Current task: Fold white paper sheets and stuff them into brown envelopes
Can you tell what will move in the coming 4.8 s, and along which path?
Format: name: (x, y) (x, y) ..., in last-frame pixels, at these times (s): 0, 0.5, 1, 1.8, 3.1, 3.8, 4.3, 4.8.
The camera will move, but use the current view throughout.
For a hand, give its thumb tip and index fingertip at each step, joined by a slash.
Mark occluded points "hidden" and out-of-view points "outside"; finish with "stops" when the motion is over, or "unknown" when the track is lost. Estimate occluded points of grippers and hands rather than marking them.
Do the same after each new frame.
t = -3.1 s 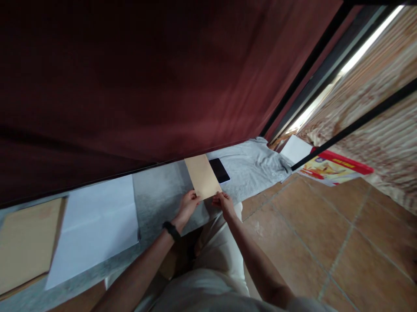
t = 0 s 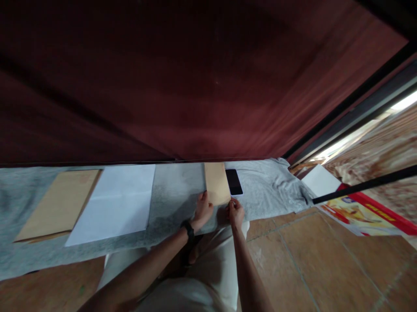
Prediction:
white paper sheet: (117, 201) (117, 201) (117, 201) (120, 201) (178, 204) stops
left hand: (209, 204)/(211, 194) (211, 211)/(212, 198) (178, 227)/(181, 210) (137, 234)/(133, 221) (161, 232)/(164, 220) (179, 200)/(182, 190) (186, 185)/(189, 177) (176, 210)/(179, 199)

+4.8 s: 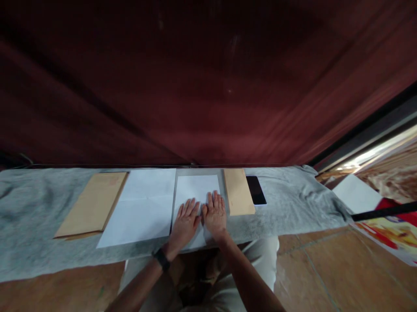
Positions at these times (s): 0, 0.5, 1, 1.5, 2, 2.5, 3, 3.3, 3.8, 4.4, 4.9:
white paper sheet: (197, 208) (199, 208) (200, 204) (202, 203) (201, 205) (200, 206) (198, 218) (198, 217) (200, 207) (196, 215) (199, 206)
left hand: (197, 216)/(199, 204) (193, 243)/(203, 228) (194, 239)/(201, 222) (201, 214)/(195, 200) (201, 242)/(203, 225) (190, 238)/(202, 223) (174, 252)/(185, 242) (173, 238)/(173, 238) (179, 214)/(178, 215) (178, 235)/(179, 233) (178, 211)/(173, 219)
right hand: (205, 206)/(209, 193) (205, 224)/(204, 211) (207, 223)/(206, 211) (207, 226)/(208, 211) (213, 241)/(213, 223) (214, 241)/(213, 224) (225, 243)/(217, 241) (225, 238)/(221, 237) (223, 216)/(222, 221) (221, 236)/(217, 235) (221, 212)/(219, 215)

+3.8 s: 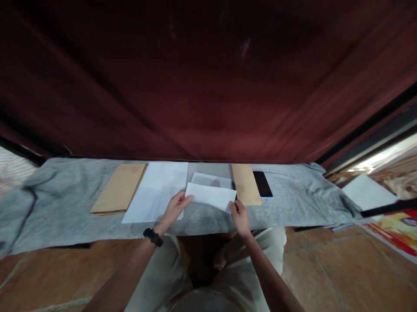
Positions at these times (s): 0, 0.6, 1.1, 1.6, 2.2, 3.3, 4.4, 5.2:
left hand: (193, 198)/(191, 200) (192, 217)/(192, 216) (190, 197)/(186, 204) (190, 195)/(188, 198) (192, 191)/(188, 194) (192, 191)/(188, 192) (208, 196)/(206, 186) (205, 197)/(203, 187)
right hand: (231, 203)/(230, 208) (229, 221)/(226, 221) (229, 200)/(228, 204) (229, 199)/(228, 201) (228, 195)/(229, 197) (213, 197)/(216, 188) (213, 201)/(216, 191) (214, 194)/(216, 185)

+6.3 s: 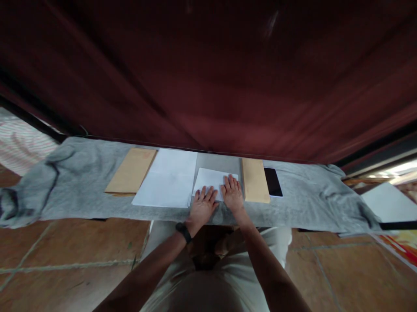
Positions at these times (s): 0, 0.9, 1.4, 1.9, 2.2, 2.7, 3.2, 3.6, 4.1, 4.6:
left hand: (216, 204)/(217, 193) (222, 203)/(225, 200) (220, 198)/(222, 194) (213, 186)/(210, 175) (211, 186)/(208, 176) (217, 183)/(216, 173) (214, 185)/(215, 175) (214, 182)/(210, 172) (214, 181)/(217, 169) (180, 168)/(176, 160)
right hand: (223, 187)/(225, 178) (222, 183)/(221, 176) (220, 187)/(220, 177) (220, 187)/(220, 177) (223, 189)/(225, 179) (225, 189)/(226, 179) (215, 184)/(217, 176) (223, 189)/(228, 179) stops

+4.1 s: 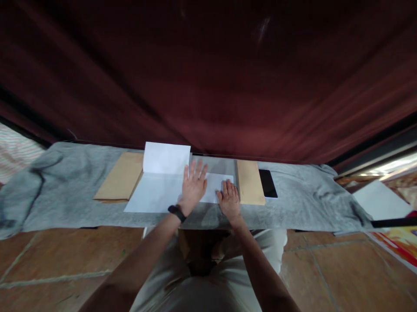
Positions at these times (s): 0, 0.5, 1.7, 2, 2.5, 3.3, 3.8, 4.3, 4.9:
white paper sheet: (213, 188) (211, 187) (212, 186) (212, 186) (222, 169) (214, 186) stops
left hand: (209, 183)/(211, 171) (174, 171)/(169, 163) (199, 191)/(199, 186) (200, 190)/(199, 187) (197, 184)/(194, 181) (194, 192)/(193, 179) (194, 191)/(192, 177) (218, 189)/(217, 180) (209, 187)/(206, 176)
right hand: (218, 192)/(224, 181) (219, 192)/(224, 182) (220, 192)/(224, 182) (214, 203)/(218, 188) (229, 184)/(225, 177) (219, 202)/(213, 202) (213, 191)/(212, 183) (214, 196)/(211, 183) (212, 193)/(210, 183)

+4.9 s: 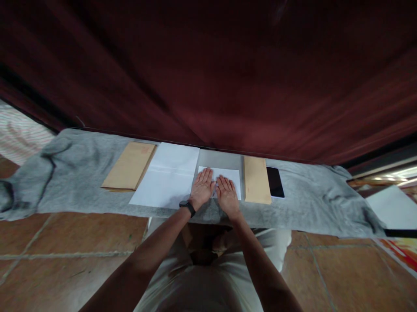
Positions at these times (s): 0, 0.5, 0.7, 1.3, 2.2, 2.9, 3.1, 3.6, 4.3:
left hand: (214, 182)/(211, 172) (215, 194)/(218, 183) (215, 196)/(218, 184) (217, 195)/(218, 184) (216, 194)/(217, 184) (218, 192)/(220, 181) (224, 187)/(224, 177) (220, 184)/(221, 174) (218, 187)/(219, 177)
right hand: (217, 189)/(216, 179) (219, 189)/(217, 179) (220, 186)/(215, 179) (219, 180)/(217, 172) (221, 187)/(221, 177) (226, 187)/(229, 177) stops

